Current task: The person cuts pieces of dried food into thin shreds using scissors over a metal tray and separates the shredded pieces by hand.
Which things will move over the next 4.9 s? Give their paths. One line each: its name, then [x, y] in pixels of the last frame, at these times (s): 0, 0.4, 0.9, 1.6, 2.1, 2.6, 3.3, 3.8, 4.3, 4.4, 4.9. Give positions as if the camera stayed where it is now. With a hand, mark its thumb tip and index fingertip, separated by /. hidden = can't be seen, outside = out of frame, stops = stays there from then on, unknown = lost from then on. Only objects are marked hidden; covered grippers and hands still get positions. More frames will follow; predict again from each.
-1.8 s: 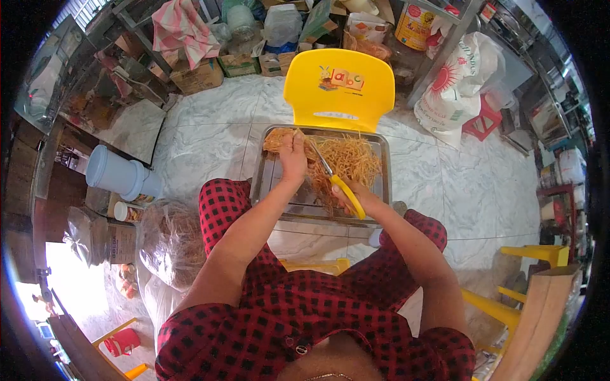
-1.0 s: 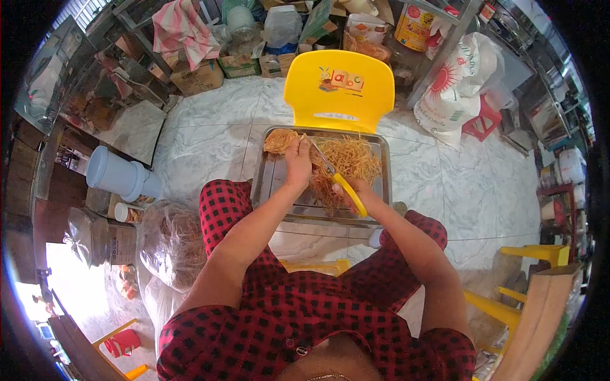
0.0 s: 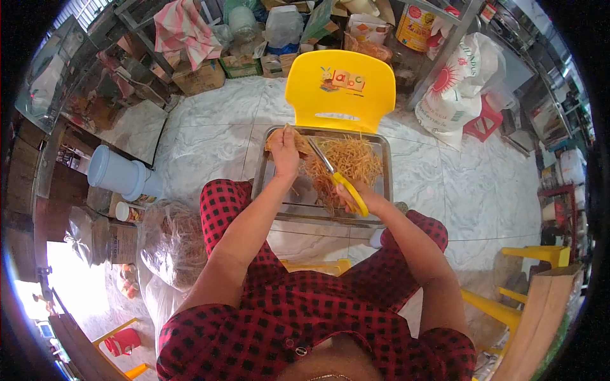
flat piece of dried food: [299, 143] [298, 142] [301, 143] [306, 145] [311, 146] [313, 146] [319, 155] [298, 142] stops
left hand: [289, 130]/[295, 132] [286, 128]/[291, 132] [290, 129]/[295, 135] [301, 134]/[304, 138] [306, 136]/[311, 142] [307, 138]/[313, 139] [315, 143]/[320, 148] [286, 128]/[292, 131] stops

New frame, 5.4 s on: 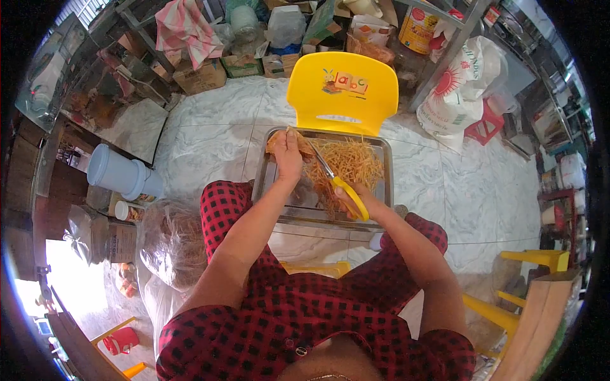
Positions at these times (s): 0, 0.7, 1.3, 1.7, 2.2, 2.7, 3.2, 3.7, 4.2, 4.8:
flat piece of dried food: [302, 145] [308, 146] [314, 149] [314, 148] [321, 156] [312, 149] [299, 142] [303, 144] [303, 144] [308, 145]
left hand: [292, 132]/[299, 137] [303, 135]/[306, 138] [310, 141]/[315, 145] [308, 140]/[314, 143] [318, 148]/[323, 151] [306, 137]/[310, 141] [288, 129]/[294, 133] [293, 131]/[298, 134] [293, 131]/[300, 138] [302, 136]/[307, 141]

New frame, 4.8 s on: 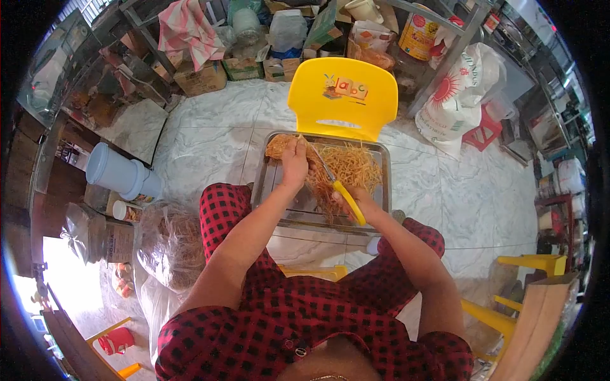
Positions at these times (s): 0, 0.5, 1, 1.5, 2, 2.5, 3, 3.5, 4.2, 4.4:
flat piece of dried food: [308, 150] [316, 155] [317, 156] [321, 162] [302, 147] [303, 148] stops
left hand: [302, 140]/[307, 145] [312, 148]/[315, 152] [314, 149]/[318, 155] [318, 152]/[322, 156] [294, 135]/[301, 140] [294, 135]/[300, 141] [293, 137]/[298, 142] [295, 136]/[301, 141] [303, 141]/[307, 146] [302, 142]/[307, 148]

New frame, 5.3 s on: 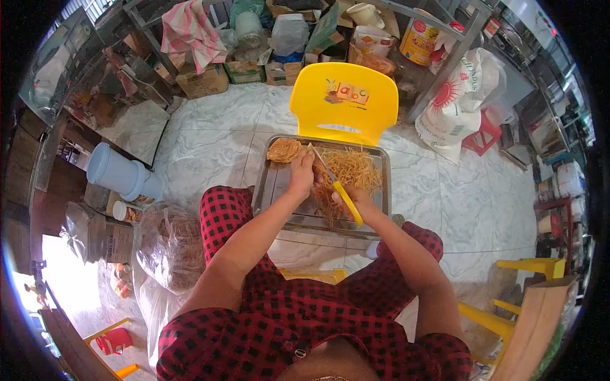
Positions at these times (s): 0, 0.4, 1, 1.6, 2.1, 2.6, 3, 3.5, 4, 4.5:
flat piece of dried food: [315, 158] [325, 166] [304, 153] [305, 152] [304, 152] [310, 153] [310, 153] [319, 160] [325, 166] [322, 165]
left hand: [312, 151]/[317, 158] [323, 160]/[328, 165] [297, 141]/[302, 148] [297, 141]/[304, 147] [297, 141]/[303, 147] [306, 147]/[311, 152] [306, 147]/[311, 155] [316, 154]/[320, 162] [321, 158]/[326, 164] [321, 157]/[327, 161]

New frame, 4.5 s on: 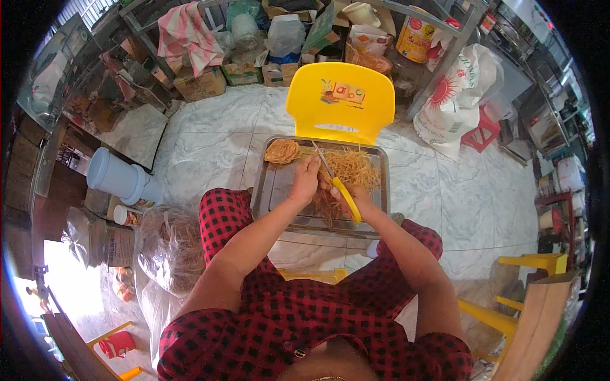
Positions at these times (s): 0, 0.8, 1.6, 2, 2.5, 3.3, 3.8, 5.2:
flat piece of dried food: [319, 165] [301, 151] [301, 152] [302, 150] [307, 152] [316, 159] [310, 154] [302, 150]
left hand: [318, 157]/[324, 161] [294, 141]/[298, 148] [294, 141]/[299, 148] [297, 143]/[302, 150] [303, 148]/[307, 154] [314, 155]/[320, 161] [308, 150]/[312, 157] [297, 141]/[301, 147]

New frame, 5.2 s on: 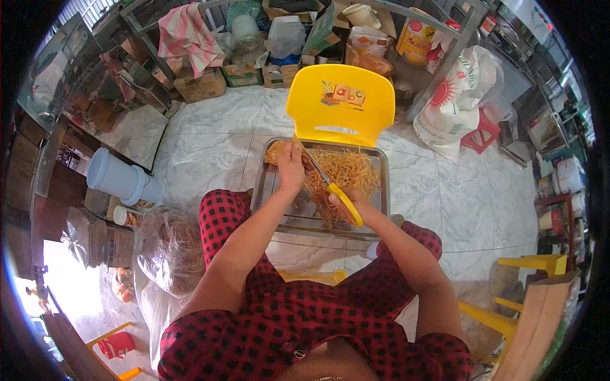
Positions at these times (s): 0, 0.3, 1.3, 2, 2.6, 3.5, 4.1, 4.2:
flat piece of dried food: [302, 152] [300, 150] [315, 157] [314, 160] [314, 158] [303, 152] stops
left hand: [297, 143]/[302, 149] [297, 144]/[301, 150] [313, 156]/[318, 163] [314, 157]/[318, 162] [312, 153]/[317, 159] [297, 145]/[302, 152] stops

